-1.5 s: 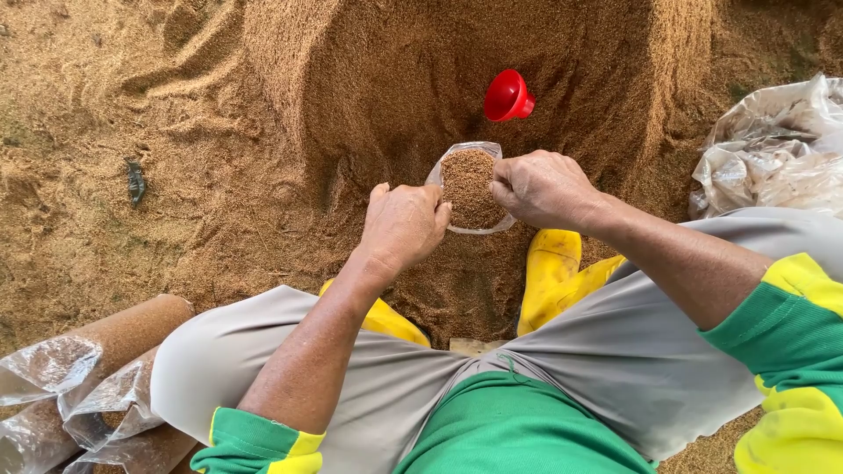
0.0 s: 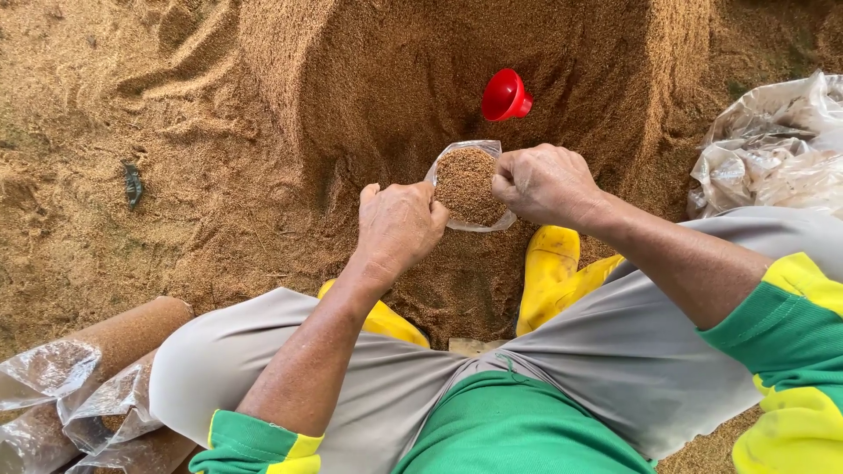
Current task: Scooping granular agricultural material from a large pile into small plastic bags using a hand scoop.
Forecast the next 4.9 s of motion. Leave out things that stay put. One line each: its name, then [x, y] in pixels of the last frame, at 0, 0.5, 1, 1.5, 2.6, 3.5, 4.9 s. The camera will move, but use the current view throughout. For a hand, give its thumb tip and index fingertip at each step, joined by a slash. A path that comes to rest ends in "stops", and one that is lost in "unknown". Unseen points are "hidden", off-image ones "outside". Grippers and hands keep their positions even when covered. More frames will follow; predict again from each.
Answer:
left hand: [434, 205]/[427, 215] [428, 204]/[424, 217] [436, 205]/[429, 215] [438, 207]/[431, 216] [432, 200]/[431, 208] [422, 203]/[421, 213] [409, 178]/[408, 189]

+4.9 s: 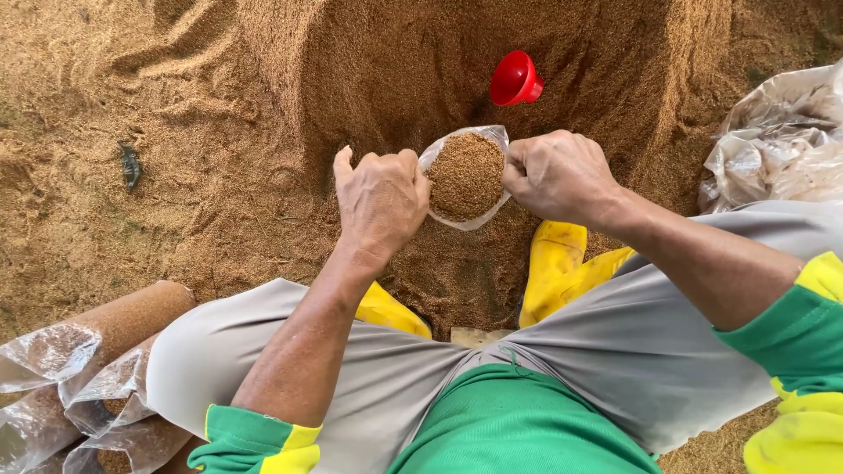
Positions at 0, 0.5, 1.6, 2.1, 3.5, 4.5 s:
left hand: [412, 168]/[410, 179] [411, 161]/[414, 176] [431, 190]/[422, 190] [425, 185]/[421, 178] [433, 196]/[427, 201] [440, 193]/[428, 208]
right hand: [516, 165]/[523, 189] [511, 169]/[520, 189] [478, 184]/[510, 191] [499, 178]/[519, 193] stops

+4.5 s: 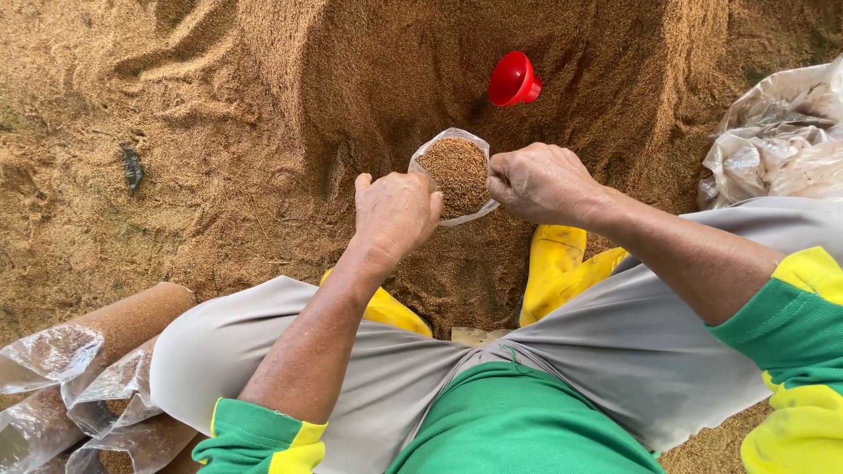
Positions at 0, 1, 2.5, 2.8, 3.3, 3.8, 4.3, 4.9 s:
clear plastic bag of brown granules: [454, 175] [470, 189] [467, 167] [466, 173] stops
left hand: [438, 191]/[426, 206] [426, 191]/[415, 201] [421, 176]/[419, 191] [434, 185]/[421, 205] [424, 185]/[420, 194] [423, 188]/[416, 192] [425, 189]/[417, 191] [440, 204]/[429, 203]
right hand: [492, 177]/[512, 195] [504, 171]/[521, 193] [507, 160]/[521, 187] [501, 167]/[521, 187] [506, 165]/[519, 193] [506, 176]/[520, 201] [502, 181]/[518, 205] [494, 190]/[518, 206]

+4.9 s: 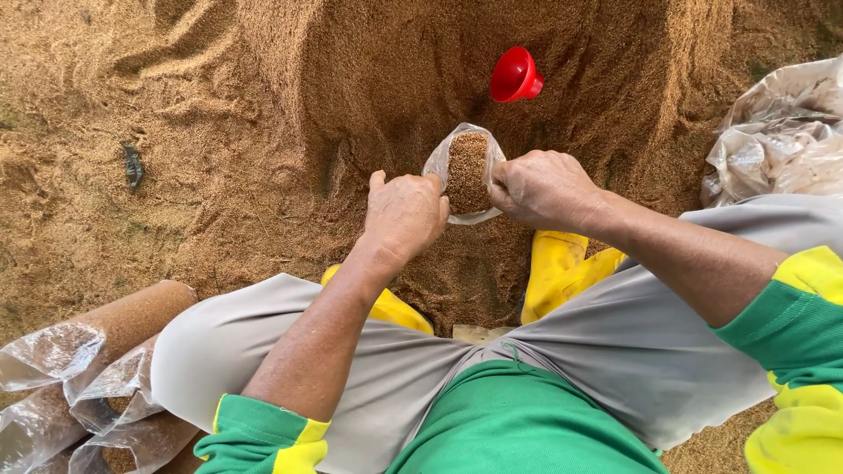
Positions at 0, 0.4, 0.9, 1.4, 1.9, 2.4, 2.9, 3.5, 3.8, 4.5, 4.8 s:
clear plastic bag of brown granules: [466, 172] [467, 174] [465, 169] [458, 189] [472, 171] [472, 170] [464, 168] [463, 154] [468, 161] [472, 164] [465, 163]
left hand: [440, 202]/[430, 201] [443, 203]/[431, 201] [433, 193]/[424, 199] [428, 187]/[415, 193] [434, 190]/[425, 201] [429, 185]/[428, 200] [415, 174]/[412, 188] [403, 150]/[405, 163] [418, 158]/[417, 177] [428, 156]/[414, 170] [409, 151]/[412, 165]
right hand: [495, 188]/[519, 203] [495, 189]/[518, 205] [496, 183]/[520, 202] [495, 171]/[516, 183] [506, 156]/[522, 187] [505, 162]/[522, 182] [508, 159]/[524, 185] [515, 153]/[532, 184] [520, 152]/[531, 179] [506, 154]/[522, 168] [518, 143]/[527, 165]

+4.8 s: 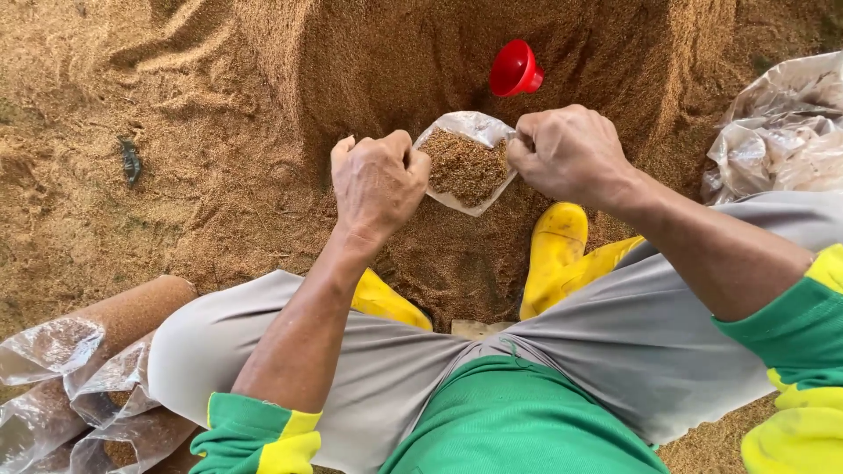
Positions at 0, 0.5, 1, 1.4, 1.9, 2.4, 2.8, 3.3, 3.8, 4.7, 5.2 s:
clear plastic bag of brown granules: [466, 162] [471, 156] [471, 158] [478, 157] [478, 157] [478, 157] [478, 157] [478, 157] [478, 157] [478, 157] [487, 148]
red plastic funnel-shaped scoop: [514, 68] [514, 68] [514, 68] [514, 68] [500, 64] [512, 94] [516, 74] [536, 9] [515, 31] [488, 144] [538, 24]
left hand: [409, 148]/[412, 163] [431, 159]/[423, 176] [429, 156]/[421, 178] [438, 173]/[423, 162] [442, 180]/[423, 125] [432, 181]/[432, 129] [439, 207]/[438, 166] [440, 207]/[442, 166] [445, 160]/[444, 147] [425, 142]/[439, 119] [458, 165]/[433, 183]
right hand: [519, 140]/[528, 162] [506, 130]/[504, 110] [509, 128]/[517, 134] [542, 85]/[548, 103] [525, 81]/[512, 63] [513, 80]/[530, 82] [523, 62]/[534, 66] [542, 12]/[548, 21] [537, 39]/[548, 42] [513, 104]/[521, 154] [574, 14]/outside

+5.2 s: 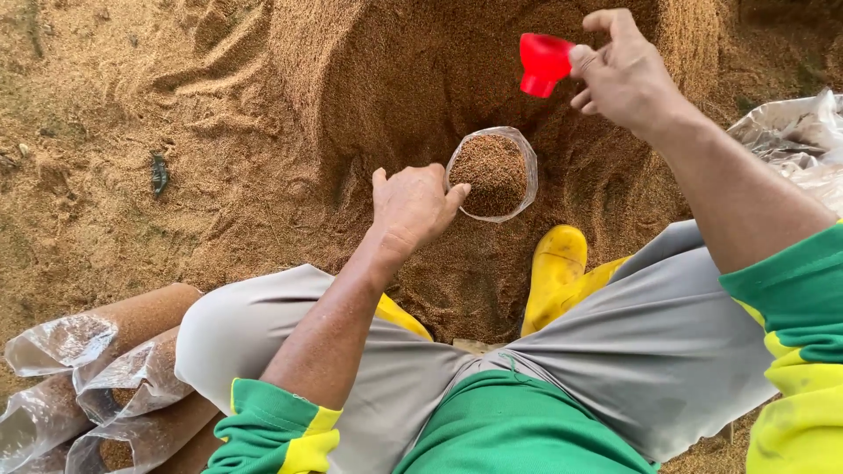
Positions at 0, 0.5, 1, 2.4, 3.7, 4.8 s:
clear plastic bag of brown granules: [491, 174] [481, 177] [470, 173] [473, 182] [480, 194] [478, 193]
red plastic funnel-shaped scoop: [544, 63] [540, 118] stops
left hand: [466, 185]/[442, 200] [435, 169]/[431, 180] [435, 177]/[421, 188] [435, 189]/[430, 200] [437, 186]/[439, 202] [438, 189]/[438, 206]
right hand: [576, 56]/[591, 17] [528, 165]/[547, 188] [526, 170]/[536, 178] [530, 161]/[534, 177] [528, 168]/[541, 192] [528, 169]/[539, 192]

